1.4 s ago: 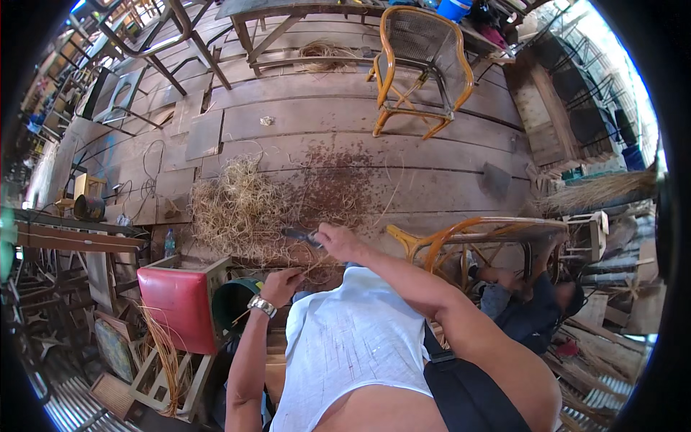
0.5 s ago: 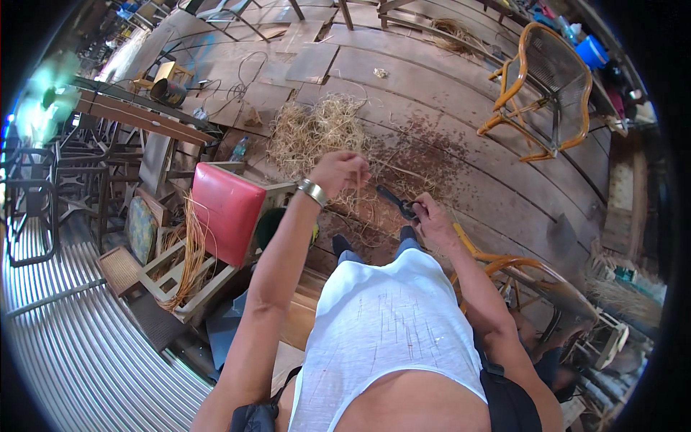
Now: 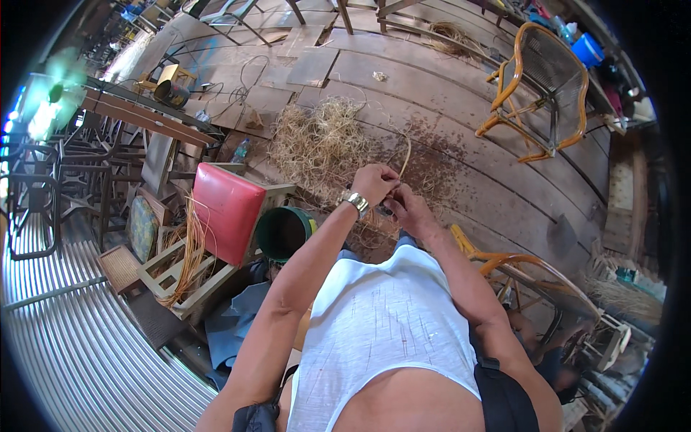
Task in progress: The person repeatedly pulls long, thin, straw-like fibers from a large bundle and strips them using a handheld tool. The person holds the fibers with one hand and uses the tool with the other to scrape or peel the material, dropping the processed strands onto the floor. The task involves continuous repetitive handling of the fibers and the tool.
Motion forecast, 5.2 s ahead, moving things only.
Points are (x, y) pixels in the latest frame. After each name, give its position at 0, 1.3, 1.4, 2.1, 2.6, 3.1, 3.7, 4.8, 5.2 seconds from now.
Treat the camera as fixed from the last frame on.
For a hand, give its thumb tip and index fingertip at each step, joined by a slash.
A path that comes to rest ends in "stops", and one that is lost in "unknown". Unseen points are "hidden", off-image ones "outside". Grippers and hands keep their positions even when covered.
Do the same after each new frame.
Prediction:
dark metal scraping tool: (385, 208) (342, 242) (334, 246) (293, 251) (295, 157) (299, 219) (338, 145) (335, 172) (319, 205)
long thin rattan strand: (406, 162) (358, 207) (346, 211) (303, 223) (297, 245) (309, 207) (348, 215) (352, 226) (331, 186)
left hand: (394, 180)/(391, 176) (357, 250)/(360, 254) (349, 255)/(353, 257) (305, 255)/(310, 262) (295, 339)/(300, 352) (307, 233)/(318, 235) (307, 334)/(291, 335) (324, 303)/(299, 295) (336, 224)/(343, 225)
right hand: (387, 200)/(393, 200) (353, 238)/(361, 243) (344, 243)/(352, 246) (301, 246)/(313, 249) (297, 152)/(308, 155) (304, 213)/(317, 214) (345, 141)/(356, 146) (342, 169)/(352, 172) (329, 201)/(341, 205)

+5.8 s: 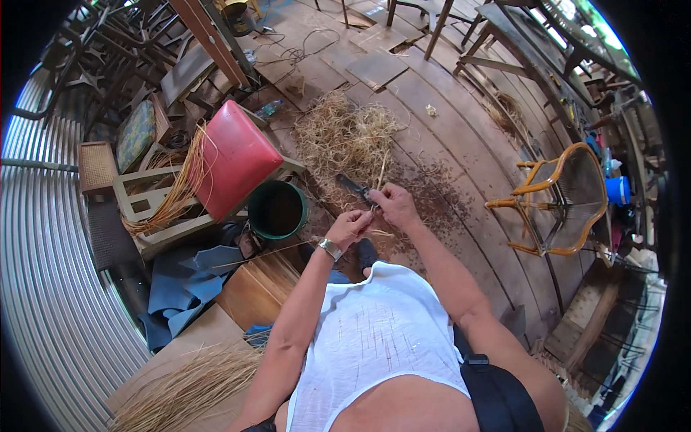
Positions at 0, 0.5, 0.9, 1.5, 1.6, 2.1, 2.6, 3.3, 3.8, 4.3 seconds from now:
dark metal scraping tool: (361, 192) (495, 147) (389, 211) (355, 222) (379, 214) (491, 199) (362, 230) (428, 223) (468, 233) (448, 234)
long thin rattan strand: (381, 178) (300, 257) (373, 232) (368, 236) (363, 240) (363, 250) (354, 243) (423, 204) (358, 228) (422, 164)
left hand: (369, 212)/(372, 223) (277, 284)/(273, 284) (354, 247)/(350, 247) (364, 241)/(363, 243) (330, 250)/(329, 254) (258, 270)/(258, 270) (325, 247)/(325, 245) (186, 86)/(183, 84) (160, 200)/(154, 201) (233, 132)/(226, 116)
right hand: (376, 192)/(383, 200) (501, 145)/(502, 155) (400, 206)/(402, 212) (367, 218)/(372, 225) (390, 210)/(395, 218) (497, 196)/(500, 198) (377, 224)/(383, 231) (437, 222)/(438, 231) (478, 233)/(476, 241) (456, 235)/(452, 242)

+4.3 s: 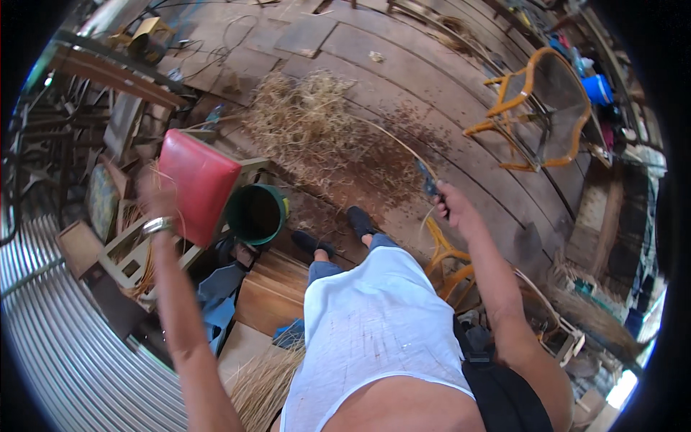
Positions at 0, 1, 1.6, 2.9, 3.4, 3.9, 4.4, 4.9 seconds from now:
dark metal scraping tool: (429, 184) (383, 210) (339, 213) (395, 135) (324, 195) (465, 96) (339, 206) (306, 213)
long thin rattan strand: (373, 124) (346, 197) (355, 200) (356, 202) (343, 161) (269, 265) (346, 225) (318, 221)
left hand: (171, 174)/(158, 163) (342, 214)/(346, 218) (353, 220)/(352, 229) (301, 278)/(299, 285) (334, 207)/(343, 218) (259, 352)/(257, 357) (334, 239)/(335, 241) (304, 232)/(302, 235)
right hand: (438, 182)/(436, 191) (393, 213)/(395, 216) (350, 211)/(358, 219) (401, 132)/(405, 142) (334, 190)/(342, 198) (467, 92)/(468, 101) (348, 199)/(353, 196) (314, 203)/(323, 199)

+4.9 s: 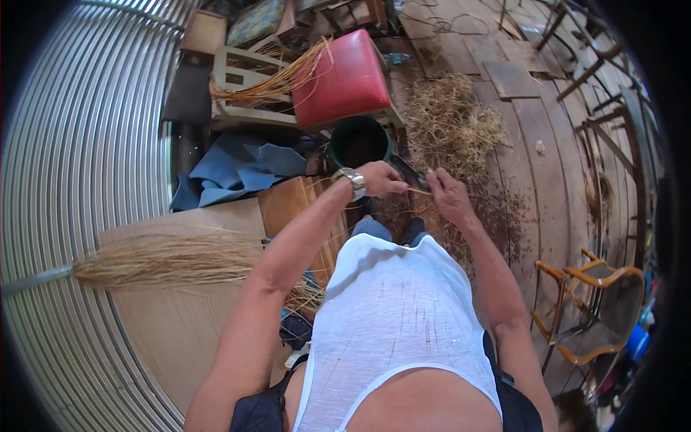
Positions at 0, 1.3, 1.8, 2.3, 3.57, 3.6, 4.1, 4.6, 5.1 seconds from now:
dark metal scraping tool: (417, 177) hidden hidden (490, 257) hidden hidden hidden (442, 295) (434, 303)
long thin rattan strand: (418, 191) (68, 278) (124, 238) hidden hidden hidden hidden hidden hidden
bundle of orange rattan strands: (279, 83) (279, 83) (279, 83) (279, 83) (279, 83) (279, 83) (279, 83) (290, 83) (299, 81)
left hand: (403, 186)/(396, 188) (67, 292)/(67, 291) (67, 269)/(66, 268) (165, 176)/(155, 170) (457, 176)/(454, 164) (451, 170)/(449, 149) (347, 119)/(334, 108) (292, 81)/(284, 75) (306, 78)/(306, 75)
right hand: (430, 177)/(437, 183) (458, 142)/(467, 146) (462, 146)/(473, 151) (497, 254)/(502, 260) (520, 290)/(517, 292) (517, 298)/(515, 303) (463, 311)/(460, 321) (451, 290)/(446, 301) (443, 304)/(440, 313)

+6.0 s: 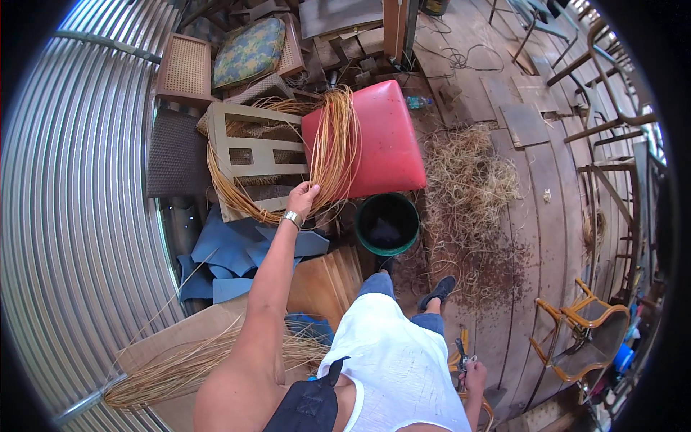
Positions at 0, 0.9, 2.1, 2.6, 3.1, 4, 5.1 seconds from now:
dark metal scraping tool: (462, 364) (454, 359) (460, 358) (483, 343) (494, 335) (492, 341) (525, 329)
long thin rattan strand: hidden (309, 172) (325, 182) (369, 204) (392, 291) (497, 289) (488, 313)
left hand: (318, 185)/(320, 184) (313, 184)/(313, 185) (323, 194)/(320, 184) (363, 234)/(362, 233) (487, 348)/(487, 342) (490, 295)/(490, 299) (475, 305)/(474, 298)
right hand: (470, 361)/(468, 368) (461, 357)/(459, 364) (466, 358)/(464, 365) (488, 342)/(487, 349) (501, 337)/(499, 339) (502, 341)/(503, 340) (527, 335)/(526, 336)

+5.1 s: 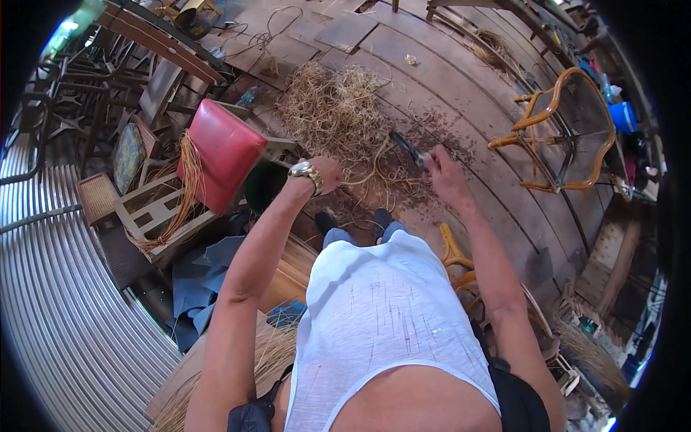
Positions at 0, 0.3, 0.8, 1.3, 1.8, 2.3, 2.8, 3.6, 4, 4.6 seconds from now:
dark metal scraping tool: (416, 157) (377, 177) (408, 155) (568, 145) (452, 150) (425, 183) (447, 165) (404, 188) (394, 187) (365, 190)
long thin rattan strand: (367, 178) (379, 167) (403, 188) (343, 253) (338, 211) (377, 210) (362, 211) (439, 172) (416, 174) (385, 161)
left hand: (338, 181)/(338, 178) (358, 149)/(359, 145) (394, 186)/(405, 201) (195, 312)/(193, 314) (326, 225)/(321, 230) (320, 226)/(317, 229) (270, 244)/(269, 249) (407, 202)/(407, 209) (394, 202)/(391, 208) (374, 202)/(372, 207)
right hand: (425, 160)/(430, 162) (388, 168)/(393, 171) (414, 150)/(413, 153) (562, 144)/(564, 144) (455, 159)/(458, 149) (435, 177)/(439, 181) (458, 159)/(462, 161) (417, 194)/(418, 197) (401, 194)/(401, 200) (375, 194)/(381, 199)

